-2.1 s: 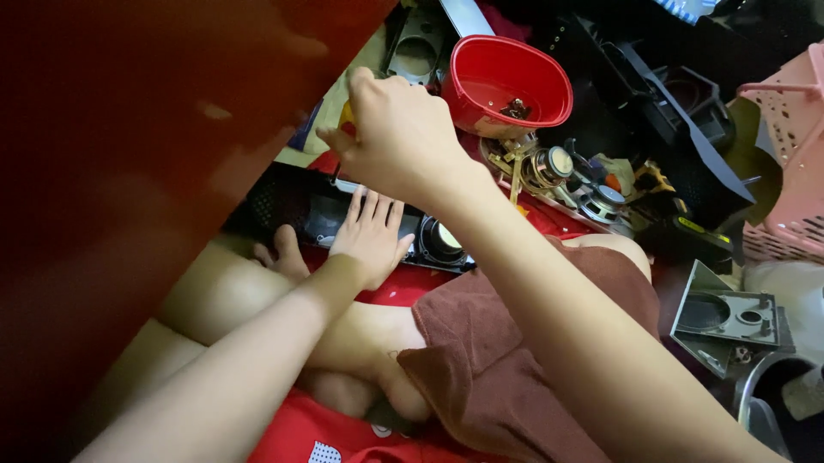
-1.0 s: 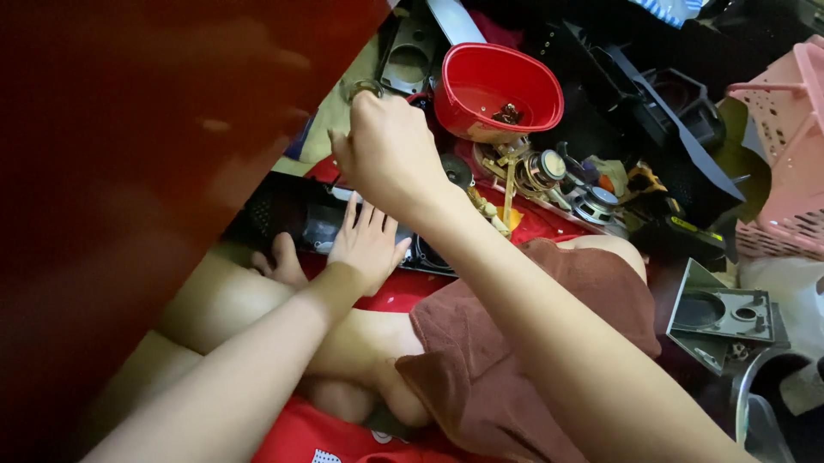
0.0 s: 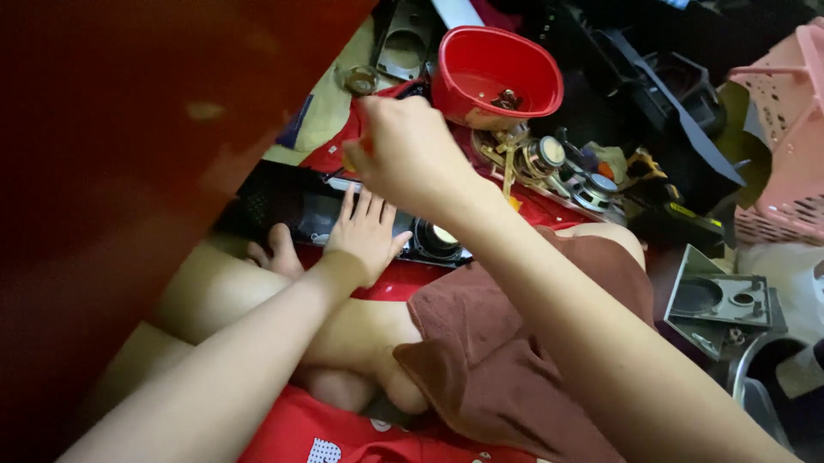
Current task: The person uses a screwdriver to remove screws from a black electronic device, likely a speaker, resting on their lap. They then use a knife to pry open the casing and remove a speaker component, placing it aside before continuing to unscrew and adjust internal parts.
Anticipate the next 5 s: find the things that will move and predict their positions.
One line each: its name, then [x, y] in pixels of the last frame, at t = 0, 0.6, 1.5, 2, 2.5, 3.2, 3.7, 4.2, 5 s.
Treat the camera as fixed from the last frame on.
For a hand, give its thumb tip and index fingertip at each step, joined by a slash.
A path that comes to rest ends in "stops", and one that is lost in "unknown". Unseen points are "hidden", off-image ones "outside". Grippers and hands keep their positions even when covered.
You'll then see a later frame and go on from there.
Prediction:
yellow and red screwdriver: [350, 162] [328, 155] [461, 160] [517, 162] [546, 196] [538, 199] [539, 200] [534, 198] [517, 226]
long black speaker housing: [332, 215] [324, 219] [324, 209] [342, 203] [353, 207] [355, 196] [351, 194] [368, 186] [369, 198]
left hand: [412, 234]/[393, 197] [406, 238]/[387, 193] [412, 225]/[394, 195] [399, 255]/[388, 174] [389, 248]/[390, 189] [394, 235]/[396, 179] [388, 227]/[385, 171] [411, 213]/[390, 157] [408, 237]/[392, 158]
right hand: [358, 152]/[375, 139] [350, 135]/[340, 109] [322, 139]/[338, 110] [570, 174]/[570, 185] [591, 221]/[568, 227] [583, 223]/[558, 231] [586, 222]/[561, 232] [582, 222]/[559, 233] [585, 213]/[551, 213]

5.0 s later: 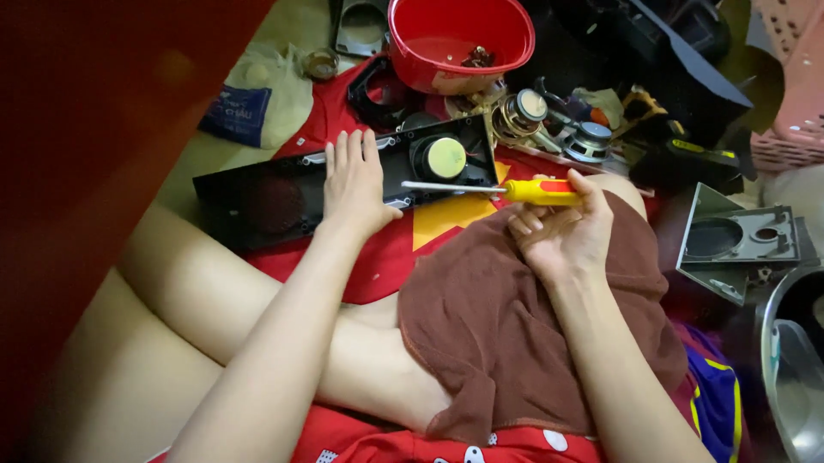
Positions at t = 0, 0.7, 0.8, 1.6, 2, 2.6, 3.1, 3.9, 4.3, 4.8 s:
left hand: [397, 217]/[365, 134] [393, 214]/[363, 135] [392, 215]/[363, 135] [394, 217]/[372, 139] [394, 217]/[372, 140] [394, 216]/[372, 138] [390, 215]/[382, 150] [389, 211]/[377, 158] stops
right hand: [582, 166]/[545, 171] [572, 162]/[547, 189] stops

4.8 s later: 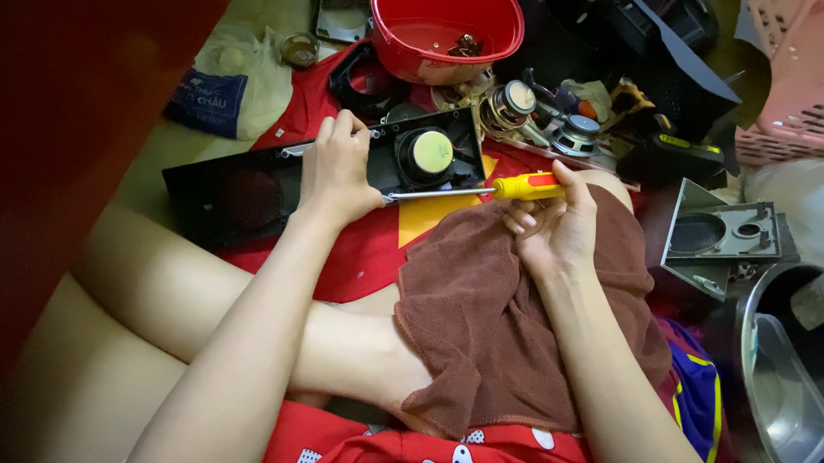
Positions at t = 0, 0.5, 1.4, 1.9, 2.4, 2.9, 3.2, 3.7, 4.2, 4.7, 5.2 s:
yellow and red screwdriver: [496, 189] [501, 190] [500, 193] [500, 191] [520, 198] [527, 194] [485, 179] [397, 182] [348, 195] stops
long black speaker housing: [326, 177] [330, 176] [328, 181] [328, 180] [351, 178] [308, 187] [308, 188] [287, 206] stops
left hand: [378, 198]/[366, 147] [377, 194]/[370, 147] [382, 205]/[370, 147] [381, 204]/[370, 148] [377, 219]/[366, 122] [327, 231]/[339, 144] [337, 243]/[341, 146] [333, 245]/[321, 171] [403, 308]/[399, 316] [436, 380]/[468, 388] [466, 366]/[499, 368]
right hand: [565, 154]/[539, 180] [571, 157]/[543, 182] [571, 156]/[544, 185] [572, 156]/[544, 181] [592, 159]/[557, 182] [595, 160]/[557, 181] [543, 168]/[534, 182] [435, 171]/[434, 153] [436, 256]/[440, 244] [469, 295]/[467, 285] [475, 311]/[482, 287]

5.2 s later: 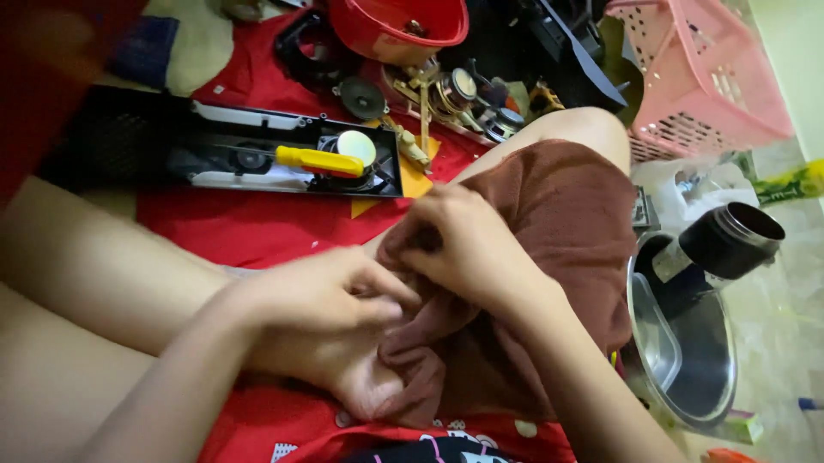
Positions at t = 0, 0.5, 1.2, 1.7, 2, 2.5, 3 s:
yellow and red screwdriver: [282, 156] [282, 156] [282, 156] [282, 156] [282, 156] [233, 121] [320, 165]
long black speaker housing: [225, 147] [225, 147] [225, 147] [225, 147] [216, 146] [194, 114] [255, 137]
left hand: [397, 316]/[427, 317] [297, 281]/[287, 291] [347, 265]/[333, 272] [311, 224]/[307, 111] [279, 206]/[284, 113] [229, 166]/[234, 63] [292, 208]/[316, 125]
right hand: [404, 266]/[410, 243] [325, 270]/[341, 256] [439, 244]/[461, 260] [437, 253]/[457, 276] [443, 251]/[459, 274] [422, 257]/[442, 280] [375, 265]/[395, 286]

